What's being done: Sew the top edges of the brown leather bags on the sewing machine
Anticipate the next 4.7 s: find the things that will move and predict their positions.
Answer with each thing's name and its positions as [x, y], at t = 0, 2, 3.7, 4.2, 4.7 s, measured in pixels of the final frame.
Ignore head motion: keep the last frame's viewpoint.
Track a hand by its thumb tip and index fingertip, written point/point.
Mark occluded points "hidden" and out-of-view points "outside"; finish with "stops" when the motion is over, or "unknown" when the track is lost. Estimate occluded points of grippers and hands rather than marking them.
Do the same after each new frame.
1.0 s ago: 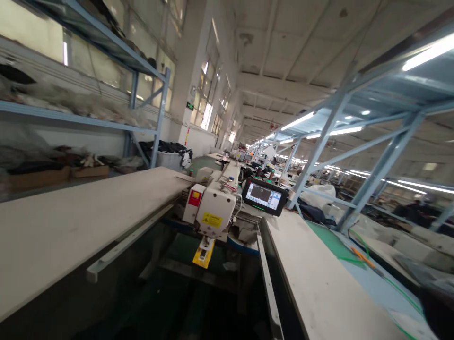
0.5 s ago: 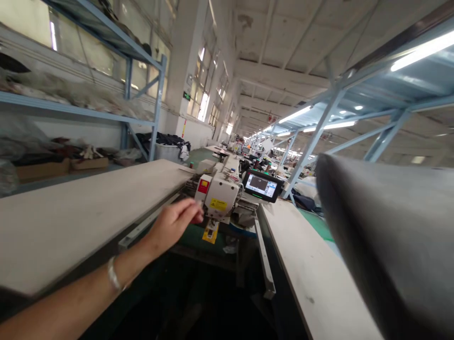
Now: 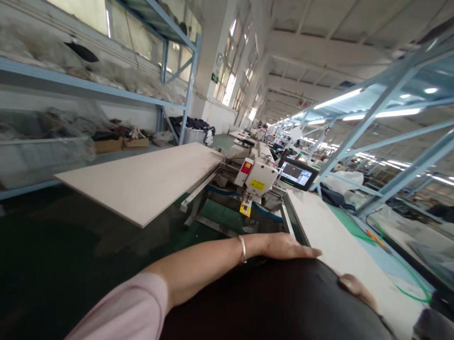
brown leather bag: [284, 307] [224, 226] [225, 225] [225, 224] [221, 228]
left hand: [330, 260]/[303, 271] [231, 195]/[227, 198] [229, 193]/[225, 196] unknown
right hand: [328, 283]/[295, 259] [252, 205]/[250, 203] stops

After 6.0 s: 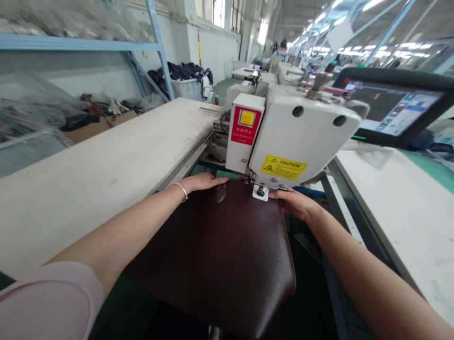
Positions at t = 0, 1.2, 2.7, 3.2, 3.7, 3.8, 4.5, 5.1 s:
brown leather bag: [216, 253] [219, 325] [272, 262] [272, 261] [273, 262] [273, 260] [272, 265] [269, 269]
left hand: [228, 179]/[214, 189] [276, 308]/[265, 296] unknown
right hand: [269, 196]/[269, 186] [219, 237]/[226, 240] [290, 197]/[301, 207] [290, 197]/[294, 204] [291, 197]/[291, 203] [290, 197]/[293, 204] [289, 198]/[299, 206] [280, 198]/[279, 203]

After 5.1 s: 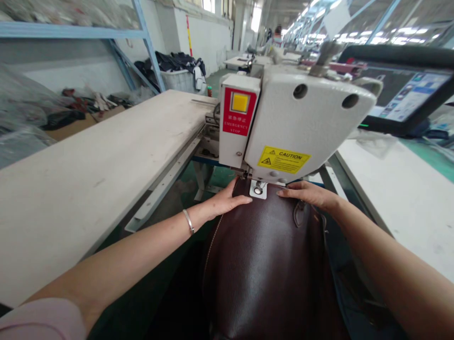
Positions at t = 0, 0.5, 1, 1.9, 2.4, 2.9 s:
brown leather bag: [270, 267] [275, 264] [266, 263] [285, 334] outside outside
left hand: [253, 200]/[249, 181] [260, 201]/[254, 181] [255, 199]/[248, 179] outside/[275, 273] unknown
right hand: [279, 193]/[278, 198] [284, 194]/[284, 198] [278, 190]/[279, 195] [296, 221]/[293, 241] unknown

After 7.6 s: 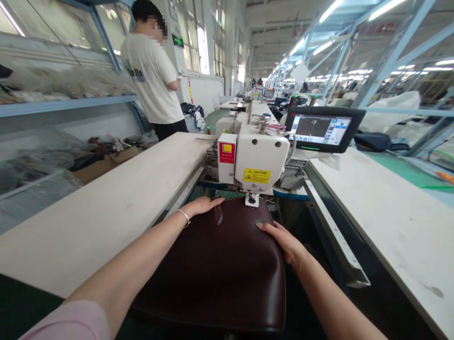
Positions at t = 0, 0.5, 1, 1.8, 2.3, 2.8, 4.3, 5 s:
brown leather bag: [216, 264] [236, 324] [247, 320] [272, 262] [272, 252] [268, 251] stops
left hand: [224, 199]/[209, 212] [250, 258]/[236, 256] [271, 277]/[269, 268] [242, 206]/[239, 207] unknown
right hand: [257, 225]/[258, 222] [266, 265]/[267, 250] unknown

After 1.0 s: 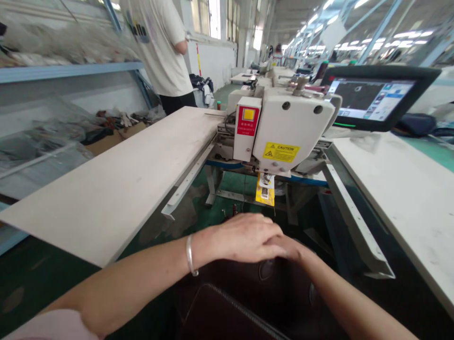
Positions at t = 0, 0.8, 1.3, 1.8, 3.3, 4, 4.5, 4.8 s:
brown leather bag: [259, 297] [285, 246] [284, 236] [281, 234] stops
left hand: [287, 261]/[283, 252] [256, 187]/[251, 188] unknown

